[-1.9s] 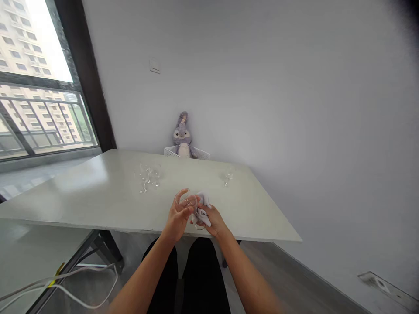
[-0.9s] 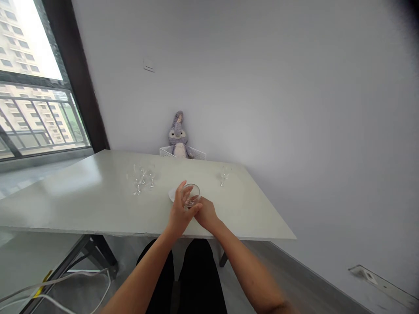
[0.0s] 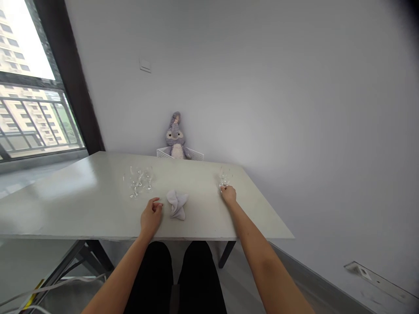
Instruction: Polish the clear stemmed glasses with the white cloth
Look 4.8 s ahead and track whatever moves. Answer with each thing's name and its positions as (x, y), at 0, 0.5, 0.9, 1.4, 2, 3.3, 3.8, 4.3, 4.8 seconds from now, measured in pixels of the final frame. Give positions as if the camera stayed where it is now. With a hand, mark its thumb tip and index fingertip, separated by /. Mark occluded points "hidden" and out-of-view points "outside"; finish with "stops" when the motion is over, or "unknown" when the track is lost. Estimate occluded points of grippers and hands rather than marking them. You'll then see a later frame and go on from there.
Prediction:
white cloth: (177, 204) (177, 204) (170, 207) (170, 210) (201, 224) (190, 209) (193, 212) (192, 228) (208, 206)
clear stemmed glass: (134, 186) (134, 186) (134, 186) (133, 185) (158, 194) (182, 203) (185, 204) (191, 209) (190, 215)
left hand: (160, 206)/(160, 200) (159, 206)/(159, 199) (143, 203)/(140, 201) (120, 185)/(132, 184) (152, 191)/(157, 194) (184, 199)/(189, 195) (187, 200)/(193, 195) (187, 212)/(193, 204) (183, 220)/(181, 226)
right hand: (223, 187)/(223, 191) (223, 190)/(225, 189) (181, 199)/(183, 197) (176, 207)/(178, 204) (212, 201)/(207, 204) (184, 217)/(182, 209) (188, 223)/(185, 216) (203, 208)/(197, 210) (215, 215)/(206, 212)

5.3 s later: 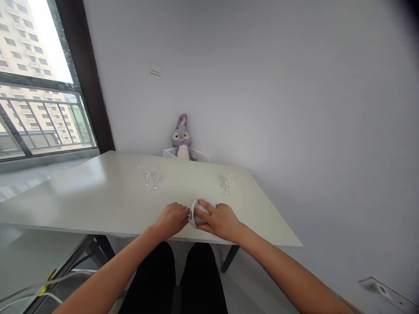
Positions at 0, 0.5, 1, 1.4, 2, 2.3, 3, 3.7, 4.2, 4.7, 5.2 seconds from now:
white cloth: (198, 214) (213, 226) (206, 219) (198, 227) (205, 237) (196, 227) (189, 202) (189, 202) (189, 202) (189, 202) (187, 206)
clear stemmed glass: (194, 215) (203, 205) (210, 196) (200, 199) (191, 207) (181, 210) (176, 201) (230, 190) stops
left hand: (190, 216)/(187, 222) (197, 213)/(197, 204) (202, 213)/(205, 204) (203, 205)/(193, 188) (195, 199)/(194, 197) (190, 205)/(179, 196) (187, 200)/(172, 191) (176, 208)/(173, 199) (174, 209)/(175, 204) (150, 189)/(151, 188) (145, 180)/(155, 180)
right hand: (200, 227)/(194, 210) (215, 198)/(212, 206) (203, 203)/(199, 201) (199, 210)/(198, 213) (198, 227)/(194, 231) (199, 219)/(192, 220) (192, 206)/(191, 200) (229, 199)/(228, 201) (234, 201)/(234, 197) (182, 202)/(184, 194) (181, 208)/(188, 202)

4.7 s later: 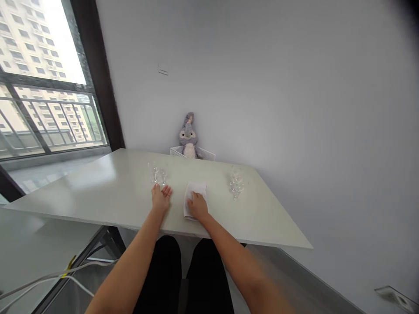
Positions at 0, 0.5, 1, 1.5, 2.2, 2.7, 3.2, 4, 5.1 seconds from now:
white cloth: (195, 197) (194, 202) (203, 219) (203, 228) (200, 220) (208, 229) (206, 229) (209, 227) (217, 243)
clear stemmed glass: (163, 176) (163, 174) (182, 202) (184, 201) (199, 199) (203, 205) (202, 213) (199, 216) (211, 217)
left hand: (159, 185)/(160, 184) (154, 176)/(163, 176) (176, 201)/(179, 197) (185, 201)/(186, 194) (200, 205)/(204, 195) (204, 213)/(206, 197) (202, 218)/(207, 206) stops
right hand: (190, 198)/(191, 191) (188, 204)/(195, 198) (207, 208)/(205, 209) (205, 213)/(202, 204) (199, 218)/(196, 210) (212, 211)/(208, 209) (206, 225)/(201, 224) (202, 237)/(198, 236) (217, 221)/(213, 219)

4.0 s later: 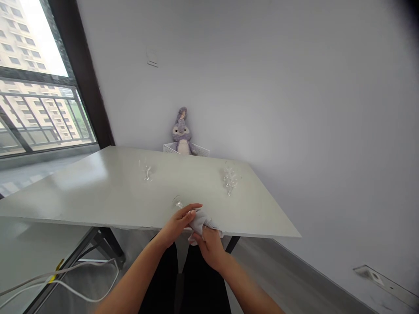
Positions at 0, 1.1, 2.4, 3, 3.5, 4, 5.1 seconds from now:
white cloth: (202, 223) (210, 239) (209, 234) (213, 238) (220, 255) (203, 235) (218, 221)
clear stemmed glass: (191, 214) (203, 214) (196, 237) (203, 224) (198, 221) (196, 220) (196, 217)
left hand: (194, 214)/(201, 206) (195, 214)/(201, 204) (192, 243)/(185, 244) (194, 224)/(199, 214) (185, 224)/(192, 215) (184, 223)/(190, 213) (188, 224)/(188, 217)
right hand: (195, 233)/(191, 232) (210, 217)/(206, 215) (212, 231)/(204, 235) (203, 222)/(202, 228) (217, 227)/(213, 227) (215, 230)/(208, 233) (226, 226)/(216, 213)

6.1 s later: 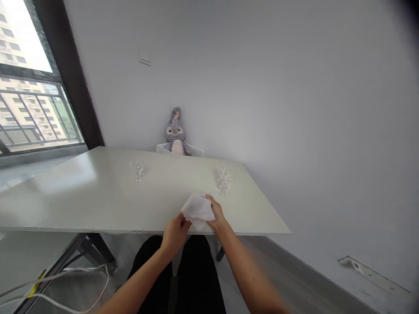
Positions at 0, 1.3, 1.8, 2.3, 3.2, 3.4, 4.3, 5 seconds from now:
white cloth: (198, 211) hidden (206, 207) (188, 189) (186, 191) stops
clear stemmed glass: (192, 215) (187, 194) (185, 198) (167, 190) (230, 196) (230, 193) (228, 192) (226, 192)
left hand: (188, 221)/(190, 217) (194, 197)/(185, 187) (182, 194)/(180, 185) (169, 192)/(160, 183) (185, 199)/(181, 186) (181, 201)/(180, 190) (180, 202)/(181, 195) (181, 203)/(182, 196)

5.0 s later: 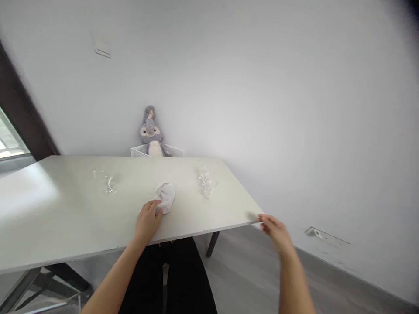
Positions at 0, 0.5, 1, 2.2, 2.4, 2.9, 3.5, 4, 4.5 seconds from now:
white cloth: (165, 197) (161, 201) (161, 201) (171, 216) (182, 210) (156, 226) (162, 218) stops
clear stemmed glass: (107, 182) (107, 182) (108, 184) (144, 197) (148, 198) (159, 194) (159, 199) (160, 203) (161, 202)
left hand: (161, 209)/(162, 202) (141, 207)/(138, 202) (95, 190)/(107, 185) (137, 194)/(142, 191) (142, 195)/(145, 189) (150, 196)/(149, 187) (158, 198)/(162, 191) (159, 200)/(165, 192) (159, 205)/(161, 192)
right hand: (264, 218)/(264, 217) (228, 194)/(226, 194) (158, 200)/(160, 194) (174, 207)/(173, 209) (190, 201)/(190, 203) (165, 203)/(162, 199) (164, 207)/(159, 203) (162, 212)/(159, 208) (160, 215)/(158, 205)

